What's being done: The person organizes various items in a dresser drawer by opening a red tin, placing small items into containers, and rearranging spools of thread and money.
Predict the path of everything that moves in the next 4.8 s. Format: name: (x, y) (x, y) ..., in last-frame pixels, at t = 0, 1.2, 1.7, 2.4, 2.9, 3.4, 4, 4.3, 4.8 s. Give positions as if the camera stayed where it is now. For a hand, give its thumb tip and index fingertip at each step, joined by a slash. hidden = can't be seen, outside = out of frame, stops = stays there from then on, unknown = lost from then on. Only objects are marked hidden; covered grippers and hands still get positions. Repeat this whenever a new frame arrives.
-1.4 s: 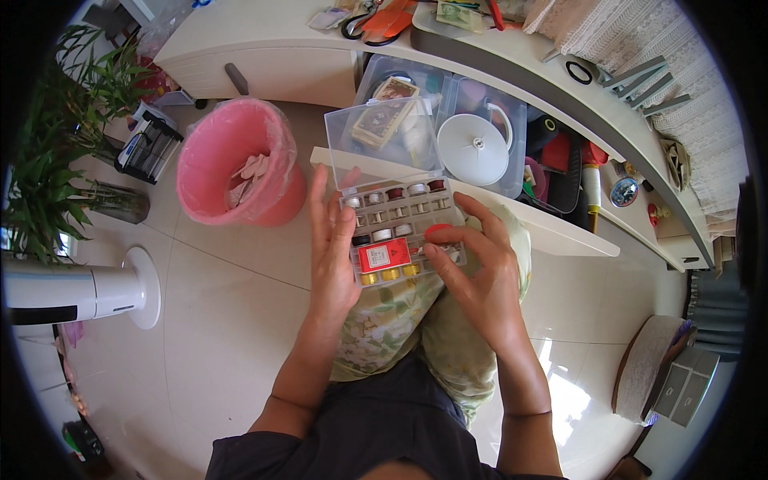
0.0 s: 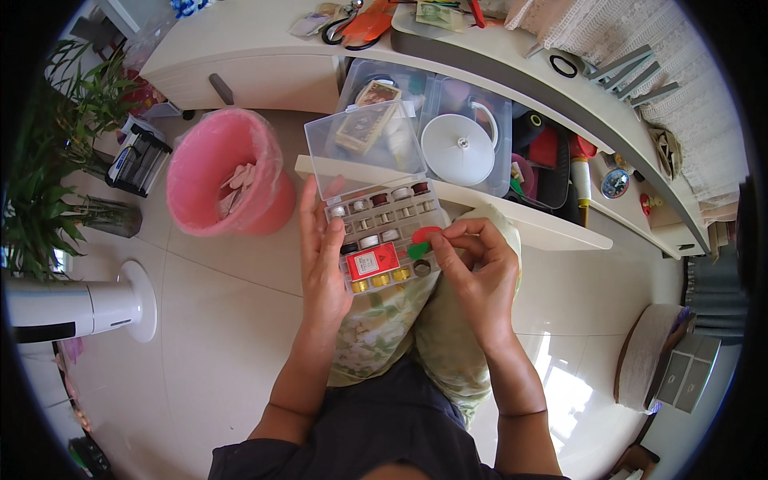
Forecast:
left hand: (334, 215)/(317, 175) (332, 212)/(318, 174) (345, 200)/(328, 161) stops
right hand: (437, 239)/(448, 235) (551, 177)/(549, 172) (544, 163)/(542, 147) (568, 156)/(568, 144) (571, 158)/(562, 149) (576, 159)/(564, 151) (569, 164)/(564, 157) (562, 160)/(563, 149) (553, 151)/(558, 145)

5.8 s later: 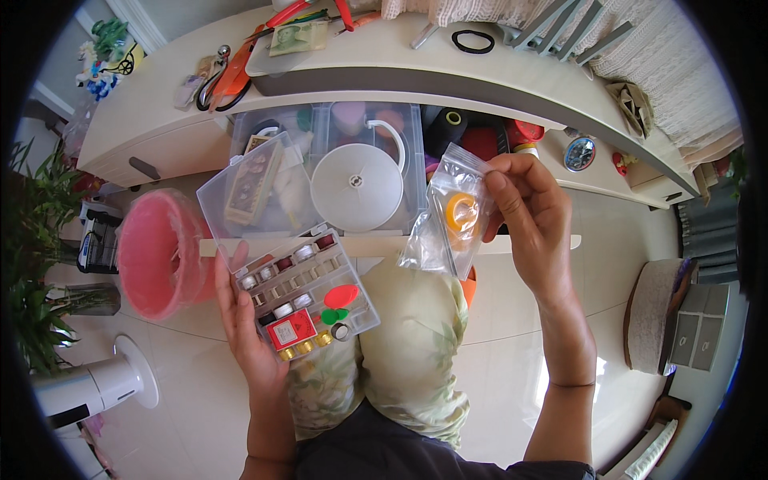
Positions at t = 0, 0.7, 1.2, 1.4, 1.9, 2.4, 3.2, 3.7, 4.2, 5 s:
clear zip bag with orange tool: (451, 216) (439, 234) (435, 233) (433, 232) (434, 232) (485, 160) (471, 164) stops
right hand: (494, 175)/(482, 173) (486, 196)/(473, 187) (484, 196)/(472, 188) (482, 194)/(469, 187) (480, 190)/(464, 188) (506, 144)/(506, 138) (364, 328)/(364, 315) (370, 324)/(369, 315) (367, 336)/(359, 323) (383, 323)/(369, 288)

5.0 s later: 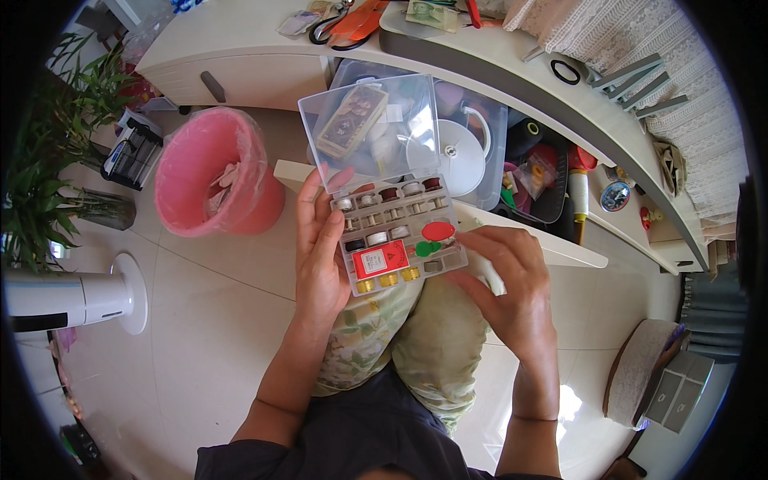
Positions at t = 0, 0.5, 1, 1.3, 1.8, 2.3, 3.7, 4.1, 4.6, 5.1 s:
clear plastic bobbin box: (398, 234) (400, 232) (405, 232) (401, 223) (394, 232) (388, 226) (246, 62) (256, 51) (250, 29) (250, 29)
translucent plastic divider: (396, 19) (396, 19) (396, 19) (396, 19) (396, 19) (396, 19) (396, 19) (396, 19) (429, 1) (437, 15)
green banknote: (432, 16) (432, 16) (432, 16) (432, 16) (432, 16) (432, 16) (432, 16) (432, 16) (431, 0) hidden
left hand: (338, 208)/(326, 163) (333, 211)/(336, 177) (354, 220)/(350, 200) (364, 223)/(317, 160) (384, 255)/(309, 173) (385, 256)/(312, 169) (234, 66)/(231, 64) (243, 59)/(243, 60) (286, 26)/(269, 9) (422, 35)/outside
right hand: (458, 278)/(464, 239) (449, 277)/(468, 230) (470, 258)/(477, 221) (463, 240)/(460, 207) (423, 264)/(448, 205) (447, 245)/(442, 209) (443, 159)/(436, 144) (426, 61)/(424, 40) (445, 20)/(446, 13) (448, 28)/(446, 10)

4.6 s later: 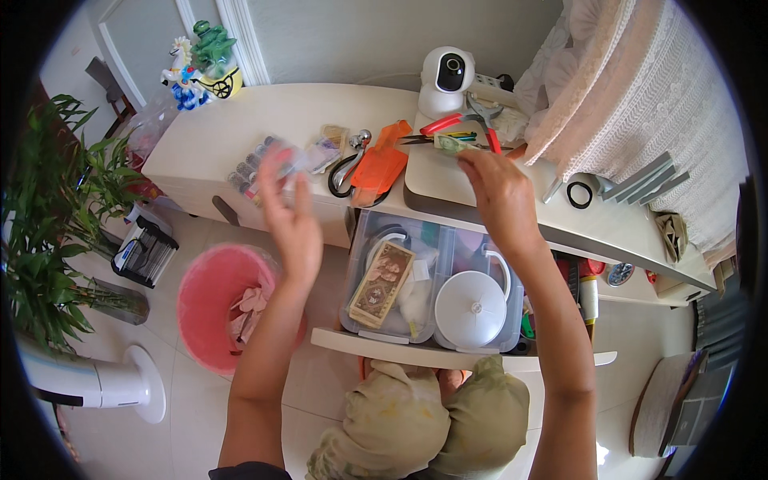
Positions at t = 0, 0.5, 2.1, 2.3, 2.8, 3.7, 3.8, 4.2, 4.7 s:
translucent plastic divider: (454, 151) (462, 165) (454, 183) (512, 176) (571, 225) (535, 274) (538, 276) (585, 284) (587, 291)
translucent plastic divider: (317, 156) (317, 156) (384, 160) (501, 171) (558, 218) hidden hidden hidden hidden
left hand: (301, 175)/(281, 150) (444, 185)/(446, 136) (362, 155)/(368, 146) (472, 167)/(478, 159) (540, 218)/(549, 199) (505, 253)/(507, 247) (503, 254)/(505, 248) (502, 255)/(505, 249) (543, 320)/(548, 315)
right hand: (468, 167)/(469, 158) (470, 174)/(467, 151) (466, 191)/(465, 170) (511, 182)/(515, 151) (578, 224)/(573, 205) (530, 283)/(539, 273) (539, 285)/(547, 274) (585, 292)/(590, 285) (588, 298)/(595, 284)

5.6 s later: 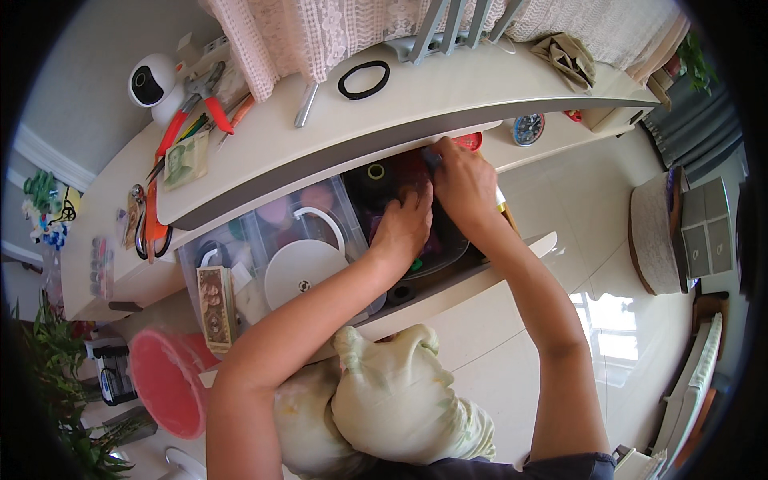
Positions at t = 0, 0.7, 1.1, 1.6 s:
clear zip bag with orange tool: (412, 192) (394, 210) (390, 210) (402, 198)
left hand: (416, 221)/(423, 197) (414, 214)/(415, 196) (411, 212)/(405, 202) (426, 212)/(421, 193)
right hand: (442, 170)/(443, 151) (453, 184)/(449, 162) (445, 180)/(439, 159) (434, 177)/(432, 164)

